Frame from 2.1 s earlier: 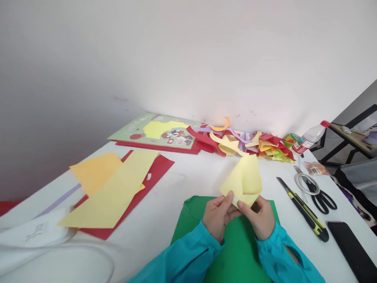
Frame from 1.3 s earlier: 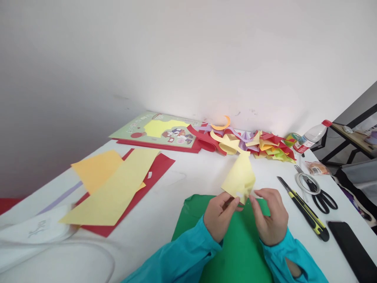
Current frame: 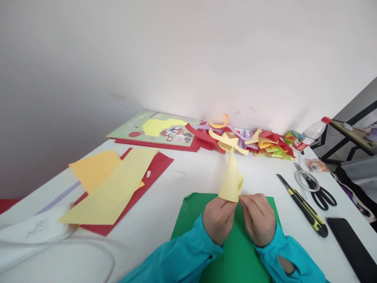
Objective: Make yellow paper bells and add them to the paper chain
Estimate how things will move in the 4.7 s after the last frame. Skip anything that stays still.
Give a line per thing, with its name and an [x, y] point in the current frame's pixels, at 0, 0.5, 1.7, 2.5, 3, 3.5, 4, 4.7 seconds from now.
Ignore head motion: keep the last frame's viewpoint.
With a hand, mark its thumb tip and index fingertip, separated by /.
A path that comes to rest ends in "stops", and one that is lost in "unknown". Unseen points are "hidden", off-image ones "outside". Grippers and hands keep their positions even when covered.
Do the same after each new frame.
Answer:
right hand: [244, 204]/[236, 197] [243, 204]/[237, 198] [243, 203]/[239, 203] [243, 201]/[238, 204] [242, 200]/[239, 207] [242, 203]/[237, 209] [243, 202]/[238, 207] [245, 200]/[242, 205]

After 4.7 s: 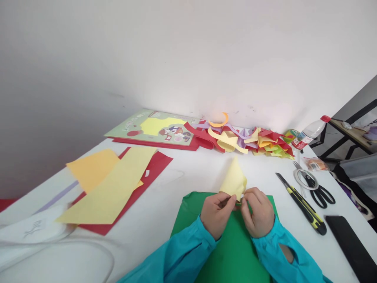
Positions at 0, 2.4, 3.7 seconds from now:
yellow triangular paper piece: [234, 180] [229, 166] [232, 176]
long pale yellow paper sheet: [112, 188] [112, 188] [101, 188]
left hand: [239, 197]/[239, 207] [225, 181]/[225, 183] [169, 161]/[166, 159]
right hand: [244, 199]/[241, 204] [244, 163]/[233, 160] [240, 190]/[245, 196]

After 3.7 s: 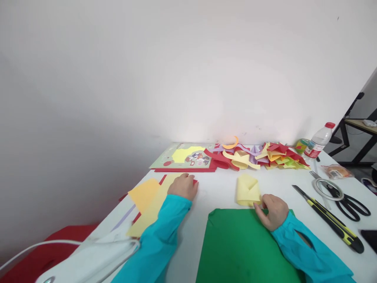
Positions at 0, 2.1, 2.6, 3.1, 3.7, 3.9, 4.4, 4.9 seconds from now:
yellow triangular paper piece: [248, 190] [229, 194] stops
yellow rectangular paper strip: hidden [175, 187] [180, 187] [182, 195] [186, 196] [186, 197] [183, 175] [241, 203]
long pale yellow paper sheet: [154, 206] hidden [159, 180] [159, 179] [172, 187] [173, 187] [169, 186] [159, 196]
right hand: [257, 203]/[262, 208] [184, 197]/[181, 194] [184, 177]/[187, 177] [194, 189]/[193, 187] [198, 187]/[201, 183] [198, 187]/[201, 183] [196, 177]/[198, 174] [267, 213]/[278, 198]

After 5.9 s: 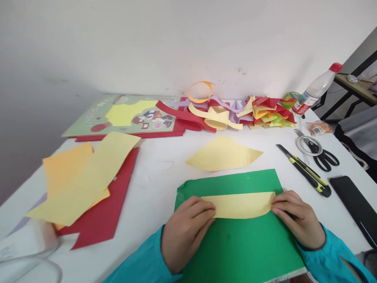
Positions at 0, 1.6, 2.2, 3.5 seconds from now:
yellow rectangular paper strip: [240, 205] [234, 198] [235, 202] [235, 202]
left hand: [214, 216]/[220, 215] [249, 236]/[247, 214] [246, 248]/[237, 212] [249, 234]/[238, 210]
right hand: [274, 209]/[271, 209] [267, 195]/[271, 183] [268, 193]/[275, 189] [266, 196]/[272, 198]

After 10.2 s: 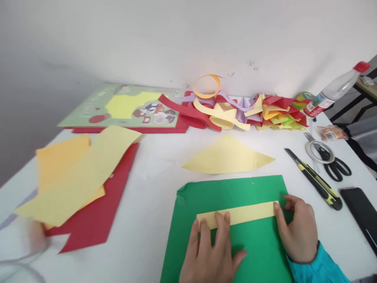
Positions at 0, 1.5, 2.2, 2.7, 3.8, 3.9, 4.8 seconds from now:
left hand: [241, 249]/[228, 218] [247, 254]/[251, 216] [249, 252]/[251, 216] [250, 252]/[250, 215] [213, 268]/[195, 224] [230, 270]/[216, 225] [216, 258]/[207, 230]
right hand: [276, 203]/[284, 198] [263, 232]/[254, 219] [265, 231]/[255, 214] [262, 232]/[252, 214] [253, 238]/[251, 216] [253, 238]/[251, 216] [280, 223]/[274, 213]

